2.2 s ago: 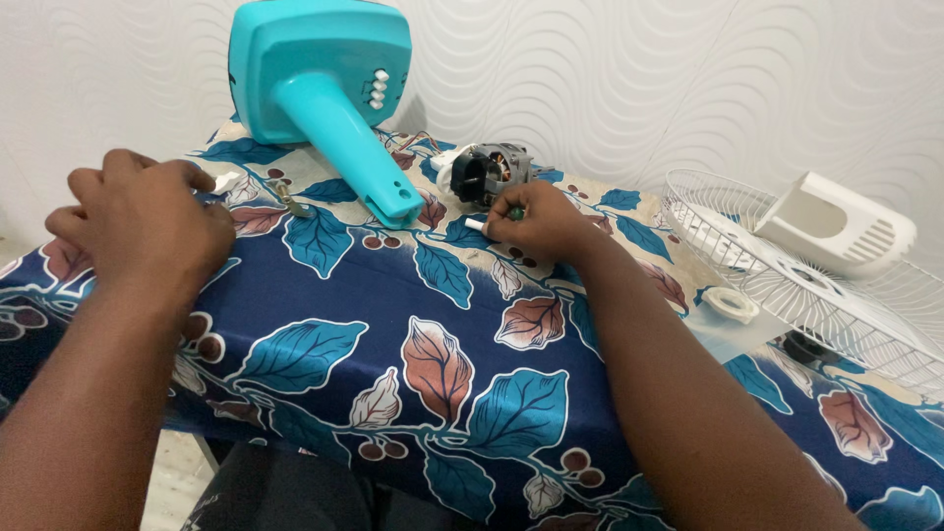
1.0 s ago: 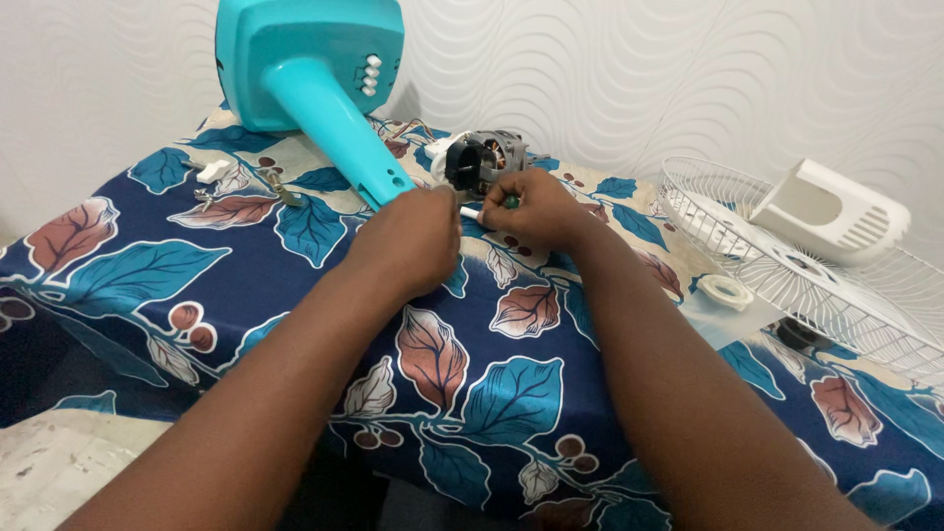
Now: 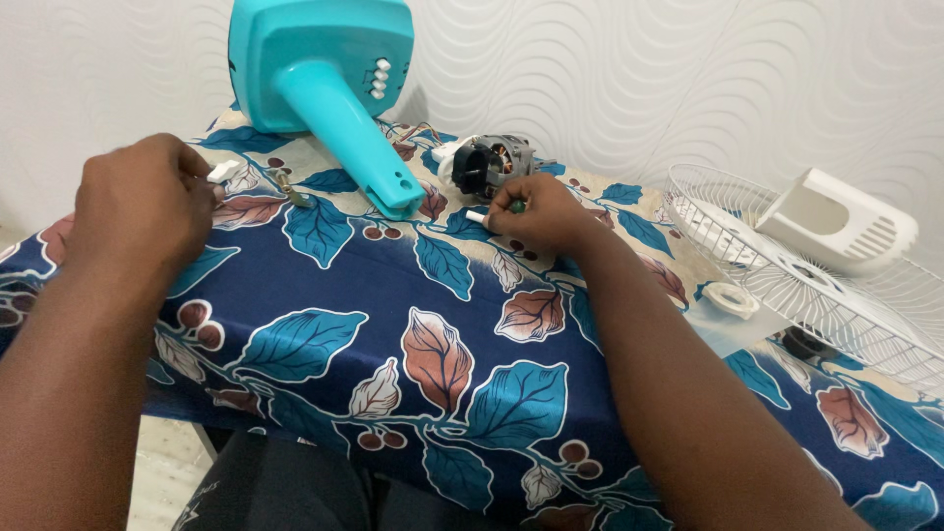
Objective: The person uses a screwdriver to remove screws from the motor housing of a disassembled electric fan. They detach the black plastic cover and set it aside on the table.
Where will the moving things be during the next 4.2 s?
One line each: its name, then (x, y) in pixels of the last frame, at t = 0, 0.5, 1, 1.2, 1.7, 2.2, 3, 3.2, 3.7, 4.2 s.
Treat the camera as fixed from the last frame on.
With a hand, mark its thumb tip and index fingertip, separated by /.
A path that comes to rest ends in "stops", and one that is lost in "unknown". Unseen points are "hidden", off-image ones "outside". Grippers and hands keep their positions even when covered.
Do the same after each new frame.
small white plastic knob: (476, 217) (473, 217) (475, 201) (502, 200) (544, 236) (582, 237) hidden hidden hidden hidden
left hand: (209, 191)/(192, 177) (351, 196)/(331, 179) (475, 189)/(466, 175) (496, 192)/(488, 180) (541, 242)/(529, 222) (570, 244)/(567, 228) (525, 109)/(502, 117) (474, 89)/(461, 103) (470, 94)/(467, 97) (461, 79)/(452, 88)
right hand: (488, 224)/(494, 226) (484, 229)/(489, 223) (488, 204)/(490, 206) (538, 161)/(548, 164) (579, 228)/(588, 223) (591, 215)/(629, 206) (574, 185)/(579, 184) (566, 178)/(575, 177) (493, 167)/(549, 163) (488, 168)/(534, 165)

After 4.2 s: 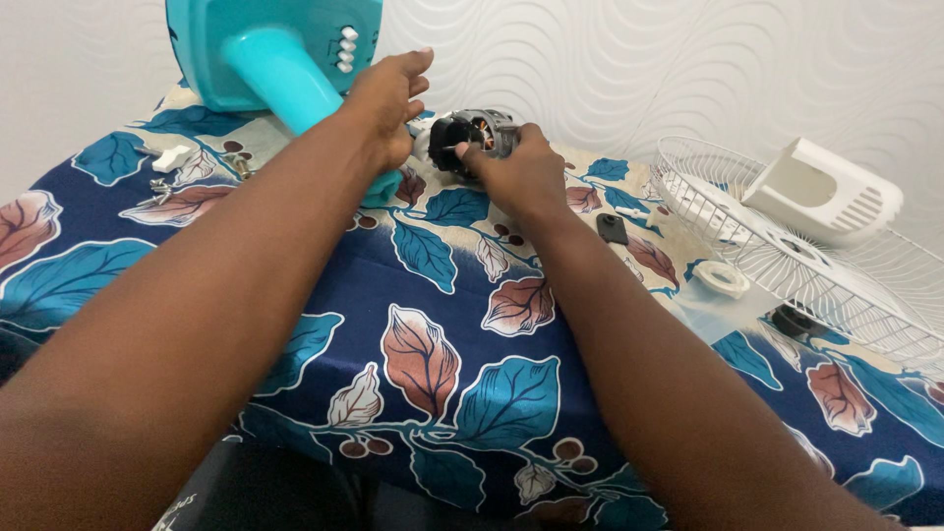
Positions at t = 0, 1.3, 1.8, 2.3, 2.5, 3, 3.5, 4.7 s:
fan motor with black gearbox cover: (470, 142) (485, 93) (483, 112) (485, 118) (484, 116) (480, 112) (483, 122) (463, 125)
green-handled screwdriver: hidden (522, 167) (515, 183) (518, 189) (518, 189) (526, 170) (527, 188) (552, 110)
left hand: (429, 52)/(420, 63) (445, 51)/(496, 100) (454, 78)/(486, 116) (460, 75)/(457, 117) (458, 71)/(443, 112) (436, 71)/(447, 108) (446, 76)/(474, 98) (449, 95)/(459, 111)
right hand: (461, 150)/(510, 146) (513, 122)/(483, 113) (504, 141)/(477, 145) (498, 143)/(479, 148) (505, 140)/(482, 144) (523, 117)/(490, 138) (524, 123)/(510, 126) (546, 69)/(533, 99)

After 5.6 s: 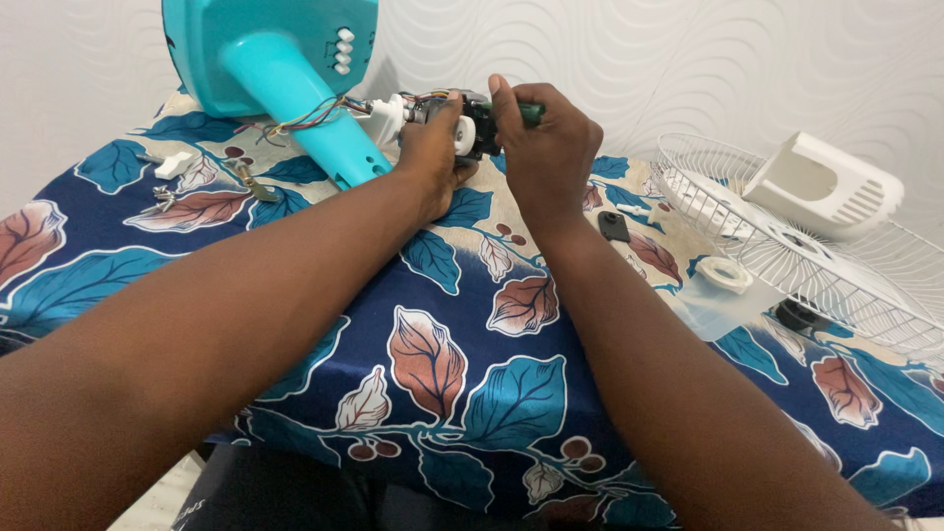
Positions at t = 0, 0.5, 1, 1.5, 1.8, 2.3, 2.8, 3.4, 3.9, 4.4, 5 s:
right hand: (495, 81)/(502, 103) (497, 74)/(510, 110) (506, 74)/(509, 101) (497, 95)/(510, 99) (500, 93)/(513, 98) (511, 90)/(519, 131) (506, 115)/(514, 104) (500, 111)/(520, 101) (499, 109)/(513, 102) (497, 99)/(521, 98) (503, 89)/(504, 101)

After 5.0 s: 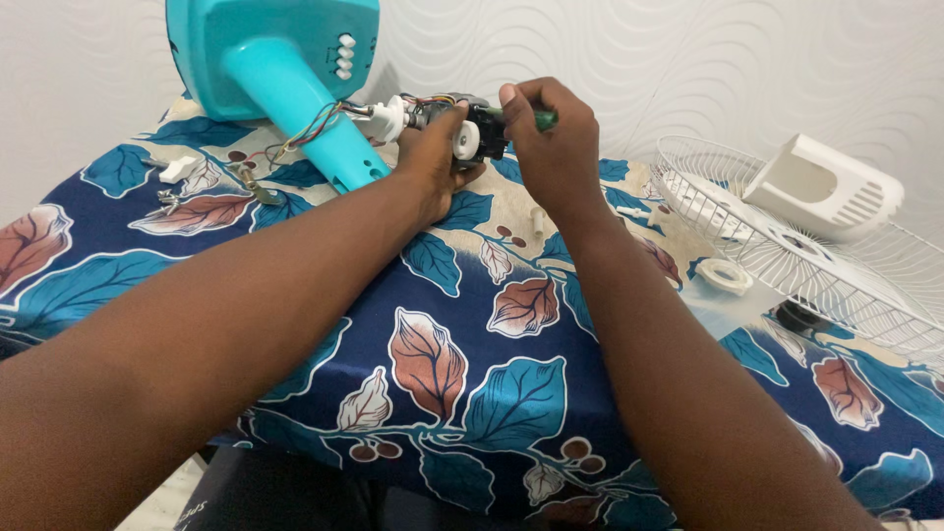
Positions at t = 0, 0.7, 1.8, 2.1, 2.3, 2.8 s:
right hand: (503, 89)/(505, 101) (510, 95)/(525, 93) (513, 113)/(519, 98) (516, 117)/(519, 103) (508, 124)/(498, 113) (506, 103)/(521, 101)

